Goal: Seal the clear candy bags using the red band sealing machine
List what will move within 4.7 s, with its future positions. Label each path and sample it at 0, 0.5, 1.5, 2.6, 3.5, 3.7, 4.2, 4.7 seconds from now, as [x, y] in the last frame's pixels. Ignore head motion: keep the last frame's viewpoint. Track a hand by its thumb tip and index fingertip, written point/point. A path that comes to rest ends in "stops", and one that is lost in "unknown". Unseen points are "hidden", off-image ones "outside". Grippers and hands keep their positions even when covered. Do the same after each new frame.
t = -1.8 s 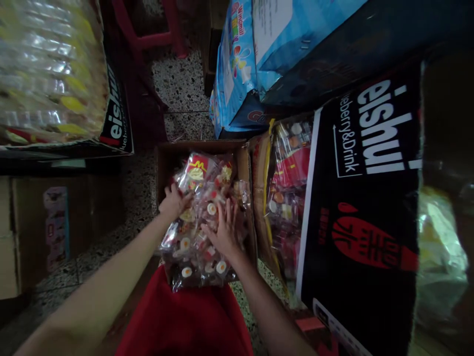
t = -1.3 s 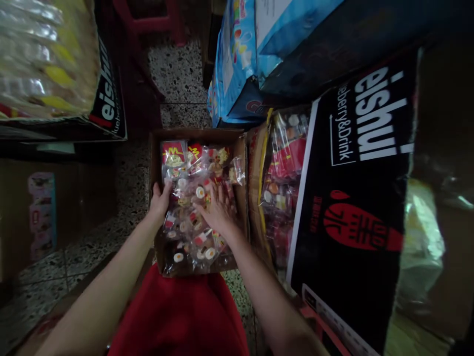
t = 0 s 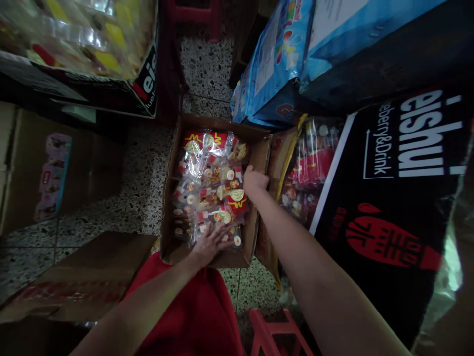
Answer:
deep brown cardboard box: hidden hidden outside [95, 312] stops
bunch of red and yellow candy bags: [210, 190] [211, 192] [206, 204] stops
stack of clear and red candy bags: hidden hidden [73, 330] [120, 272] [145, 244] [148, 246] [120, 312] outside
left hand: [220, 248]/[236, 242] [215, 246]/[221, 224] [120, 341]/[124, 324] [100, 264]/[99, 257] unknown
right hand: [253, 171]/[252, 169] [235, 227]/[246, 211] [133, 317]/[133, 293] [128, 267]/[140, 246] [152, 237]/[161, 230] [153, 240]/[160, 236] [114, 318]/[132, 291] unknown

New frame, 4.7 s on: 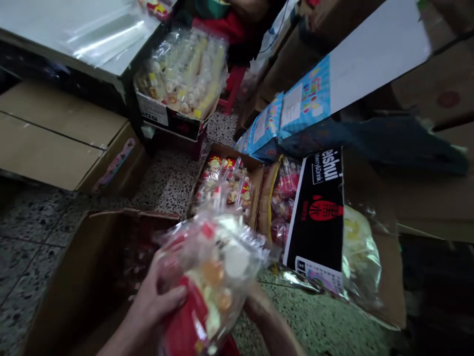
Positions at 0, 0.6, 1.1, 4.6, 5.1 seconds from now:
stack of clear and red candy bags: [211, 277] [227, 198] [223, 198] hidden [213, 218]
stack of clear and red candy bags: hidden hidden hidden [146, 274] [142, 287]
left hand: [183, 278]/[175, 245] [228, 210]/[216, 192] [208, 223]/[204, 207] [136, 281]/[145, 276] [130, 289]/[132, 289]

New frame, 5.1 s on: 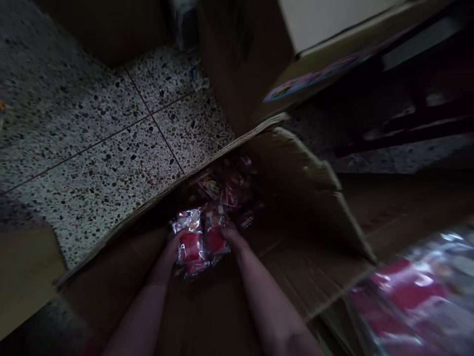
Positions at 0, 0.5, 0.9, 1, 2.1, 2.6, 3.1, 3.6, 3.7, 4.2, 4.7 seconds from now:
deep brown cardboard box: [222, 252] [222, 252] [222, 252] [222, 252] [222, 252] [222, 252] [222, 252] [222, 252] [222, 252] [222, 252] [237, 254]
stack of clear and red candy bags: [418, 297] [418, 297] [418, 297] [418, 297] [440, 305] [448, 315] stops
stack of clear and red candy bags: [200, 237] outside outside outside outside outside stops

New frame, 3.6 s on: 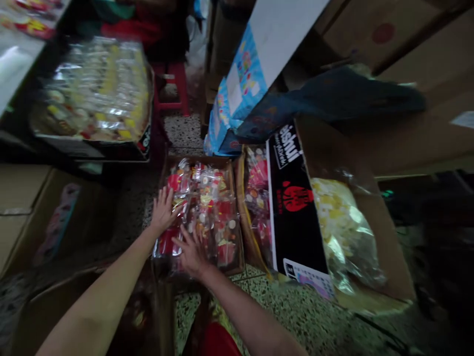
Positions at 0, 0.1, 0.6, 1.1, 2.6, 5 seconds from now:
deep brown cardboard box: [96, 316] [96, 316] [96, 316] outside outside outside
stack of clear and red candy bags: [204, 190] [204, 190] [204, 190] [204, 190] [184, 190] [200, 186]
left hand: [181, 205]/[171, 189] [180, 206]/[172, 191] [157, 218]/[151, 202] outside [180, 240]/[167, 223] unknown
right hand: [176, 253]/[171, 237] [170, 255]/[169, 236] [170, 261]/[174, 234] [209, 238]/[223, 226] unknown

